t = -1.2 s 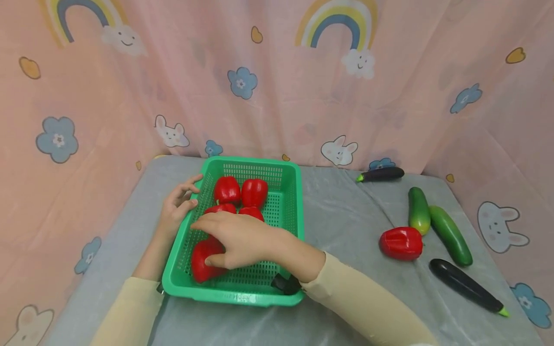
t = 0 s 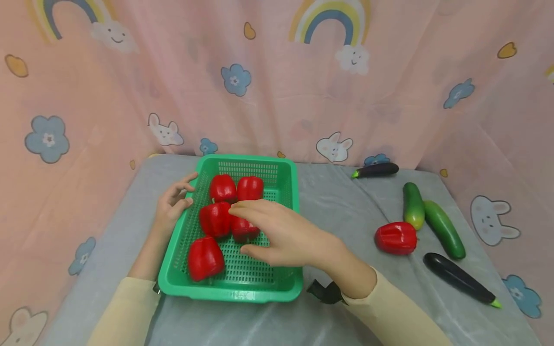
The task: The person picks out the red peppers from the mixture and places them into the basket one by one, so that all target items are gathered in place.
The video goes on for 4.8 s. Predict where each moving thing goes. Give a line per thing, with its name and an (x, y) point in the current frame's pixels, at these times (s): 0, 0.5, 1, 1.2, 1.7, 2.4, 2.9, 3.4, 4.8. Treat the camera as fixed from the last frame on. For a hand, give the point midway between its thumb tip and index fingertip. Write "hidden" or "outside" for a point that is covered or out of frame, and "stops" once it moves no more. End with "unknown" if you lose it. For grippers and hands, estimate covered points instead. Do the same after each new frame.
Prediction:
red bell pepper: (396, 237) (396, 237) (396, 237) (396, 237) (396, 237) (396, 237) (397, 237) (396, 235) (385, 227)
right hand: (249, 232) (276, 225) (313, 218) (329, 217) (371, 215) (413, 225) (410, 233) (404, 233) (394, 227)

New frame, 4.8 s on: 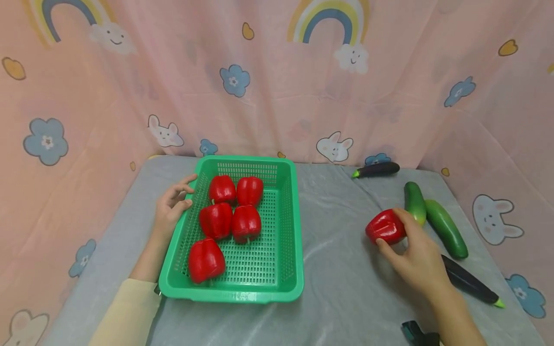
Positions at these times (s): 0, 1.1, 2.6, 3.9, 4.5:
red bell pepper: (386, 227) (338, 214) (265, 226) (245, 260) (244, 266)
right hand: (395, 226) (347, 221) (275, 235) (256, 269) (253, 272)

